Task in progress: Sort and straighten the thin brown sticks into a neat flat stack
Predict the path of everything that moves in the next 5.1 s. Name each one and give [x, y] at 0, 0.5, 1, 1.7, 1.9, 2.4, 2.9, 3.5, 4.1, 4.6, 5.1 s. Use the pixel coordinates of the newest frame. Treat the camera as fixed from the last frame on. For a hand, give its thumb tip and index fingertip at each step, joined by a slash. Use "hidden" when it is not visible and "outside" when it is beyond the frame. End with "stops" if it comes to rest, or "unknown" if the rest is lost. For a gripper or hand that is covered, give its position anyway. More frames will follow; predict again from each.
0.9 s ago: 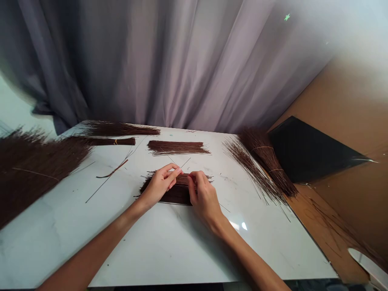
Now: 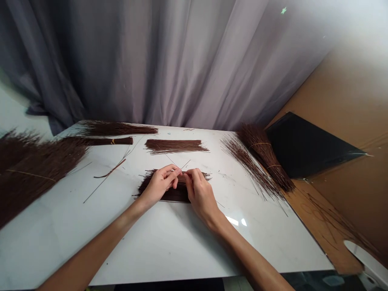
thin brown stick: [172, 178] [171, 179] [172, 183] [188, 188] [180, 175] [181, 180] [179, 173] [178, 173] [179, 177] [183, 183] [179, 183]
thin brown stick: [193, 181] [193, 180] [190, 179] [193, 184] [196, 187] [195, 183] [200, 184] [202, 177] [201, 177] [192, 181] [184, 183]
left hand: [182, 169]/[181, 176] [181, 168]/[181, 176] [182, 171]/[182, 180] [191, 190]/[187, 199] [185, 178]/[182, 187] [186, 184]/[181, 193] [186, 175]/[184, 187] [189, 181]/[185, 187] [188, 181]/[185, 188] [190, 186]/[187, 192] [188, 182]/[185, 187]
right hand: [188, 176]/[185, 178] [188, 176]/[184, 179] [189, 174]/[189, 180] [195, 178]/[197, 183] [197, 184]/[199, 190] [197, 183]/[197, 189] [201, 183]/[202, 188] [206, 178]/[202, 182] [204, 179]/[202, 182] [188, 178]/[176, 171] [202, 174]/[193, 173]

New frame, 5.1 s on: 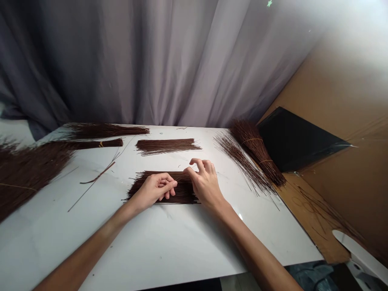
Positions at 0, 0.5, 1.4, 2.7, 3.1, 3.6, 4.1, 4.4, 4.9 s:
thin brown stick: [170, 184] [158, 202] [172, 176] hidden hidden hidden hidden hidden hidden
thin brown stick: [175, 184] [167, 185] [175, 179] hidden hidden hidden hidden hidden hidden
thin brown stick: hidden hidden hidden hidden hidden [168, 151] [178, 145] [181, 168] [177, 173]
left hand: [179, 182]/[176, 188] [177, 178]/[174, 183] [168, 168]/[173, 175] [169, 179]/[168, 183] [168, 177]/[168, 182] [165, 176]/[169, 177] [161, 175]/[166, 181] [162, 167]/[167, 171] [166, 168]/[168, 175]
right hand: [194, 173]/[185, 173] [199, 168]/[192, 162] [176, 181]/[176, 195] [193, 154]/[192, 150] [176, 152]/[177, 152] [176, 153]/[177, 154] [186, 145]/[184, 147] [182, 165]/[179, 166] [178, 173]/[173, 175]

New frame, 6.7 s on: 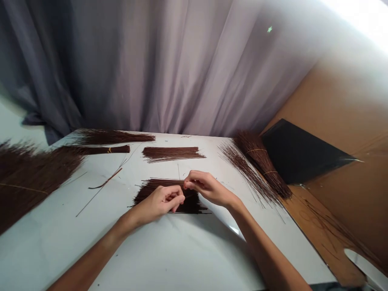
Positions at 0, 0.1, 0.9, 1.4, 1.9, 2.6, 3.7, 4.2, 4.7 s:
thin brown stick: [181, 188] [176, 182] [179, 187] [172, 180] [172, 179] [172, 181] [173, 191] [172, 198] [173, 186]
thin brown stick: [186, 187] [185, 186] [186, 188] [189, 185] [193, 181] [193, 180] [179, 189] [176, 196] [175, 189]
left hand: [185, 195]/[180, 204] [181, 187]/[176, 196] [185, 194]/[180, 203] [177, 179]/[176, 191] [179, 181]/[179, 190] [180, 185]/[178, 192] [183, 188]/[180, 194] [183, 190]/[179, 196] [172, 171]/[171, 175]
right hand: [186, 185]/[186, 191] [188, 187]/[186, 192] [188, 185]/[188, 192] [191, 183]/[190, 189] [196, 180]/[193, 185] [196, 180]/[195, 185] [196, 181]/[191, 182] [207, 169]/[204, 161] [177, 192]/[175, 195]

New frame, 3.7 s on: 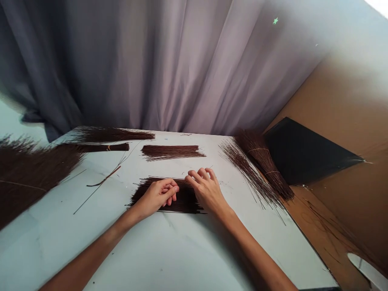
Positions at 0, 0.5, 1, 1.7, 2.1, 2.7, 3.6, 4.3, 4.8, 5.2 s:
thin brown stick: [171, 191] [169, 198] [171, 185] [251, 169] hidden hidden hidden hidden hidden hidden
thin brown stick: [177, 189] [174, 195] [173, 189] [253, 171] hidden hidden hidden hidden hidden hidden
thin brown stick: hidden hidden hidden hidden hidden hidden [167, 176] [162, 180] [160, 180] [159, 181]
thin brown stick: hidden hidden hidden hidden hidden [174, 156] [199, 175] [186, 183] [182, 184] [180, 184]
left hand: [181, 188]/[178, 194] [181, 190]/[177, 195] [169, 171]/[169, 174] [174, 187]/[174, 191] [172, 183]/[174, 191] [170, 182]/[172, 186] [167, 176]/[169, 180] [170, 173]/[169, 178] [168, 172]/[168, 179] [167, 169]/[168, 177]
right hand: [195, 181]/[189, 182] [206, 169]/[202, 161] [174, 192]/[172, 195] [250, 167]/[250, 167] [211, 159]/[207, 157] [183, 158]/[183, 159] [200, 170]/[198, 172] [184, 183]/[181, 186] [181, 185]/[178, 188] [180, 180]/[179, 186]

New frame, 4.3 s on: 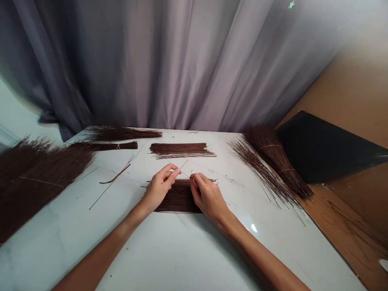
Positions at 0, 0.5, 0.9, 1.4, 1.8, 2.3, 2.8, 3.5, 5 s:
thin brown stick: [172, 178] [170, 177] [169, 178] [171, 177] [186, 181] [187, 180] [186, 181] [182, 174] [183, 185]
thin brown stick: [196, 181] [192, 182] [191, 181] [191, 181] [199, 178] [198, 182] [198, 193] [205, 178] [190, 182]
left hand: [180, 170]/[179, 176] [178, 169]/[178, 176] [177, 167]/[178, 175] [179, 168]/[179, 176] [193, 186]/[188, 196] [192, 186]/[187, 195] [192, 185]/[187, 195] [191, 181]/[190, 185] [191, 189]/[186, 196]
right hand: [194, 181]/[190, 184] [191, 183]/[188, 186] [190, 178]/[189, 184] [191, 180]/[190, 185] [200, 180]/[198, 185] [201, 182]/[199, 187] [202, 188]/[200, 194] [211, 179]/[206, 184] [196, 182]/[186, 176]

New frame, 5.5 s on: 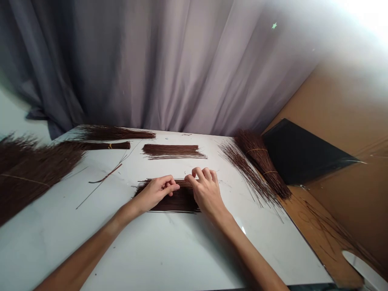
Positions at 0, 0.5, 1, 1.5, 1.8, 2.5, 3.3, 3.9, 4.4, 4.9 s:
thin brown stick: [172, 188] [162, 195] [173, 186] [254, 172] hidden hidden hidden hidden hidden hidden
thin brown stick: [178, 187] [166, 190] [175, 189] [256, 174] hidden hidden hidden hidden hidden hidden
thin brown stick: hidden hidden hidden hidden hidden hidden [176, 155] [189, 177] [185, 181] [183, 182]
left hand: [180, 185]/[175, 191] [174, 173]/[172, 179] [166, 166]/[169, 170] [176, 192]/[173, 190] [173, 189]/[170, 192] [173, 187]/[171, 192] [172, 185]/[171, 192] [170, 174]/[175, 175] [168, 168]/[170, 170] [169, 168]/[168, 174]
right hand: [195, 180]/[188, 181] [189, 181]/[189, 185] [174, 186]/[174, 184] [254, 169]/[252, 169] [245, 166]/[247, 166] [191, 161]/[190, 161] [188, 153]/[184, 155] [188, 175]/[185, 176] [184, 180]/[180, 180] [182, 182]/[178, 182]

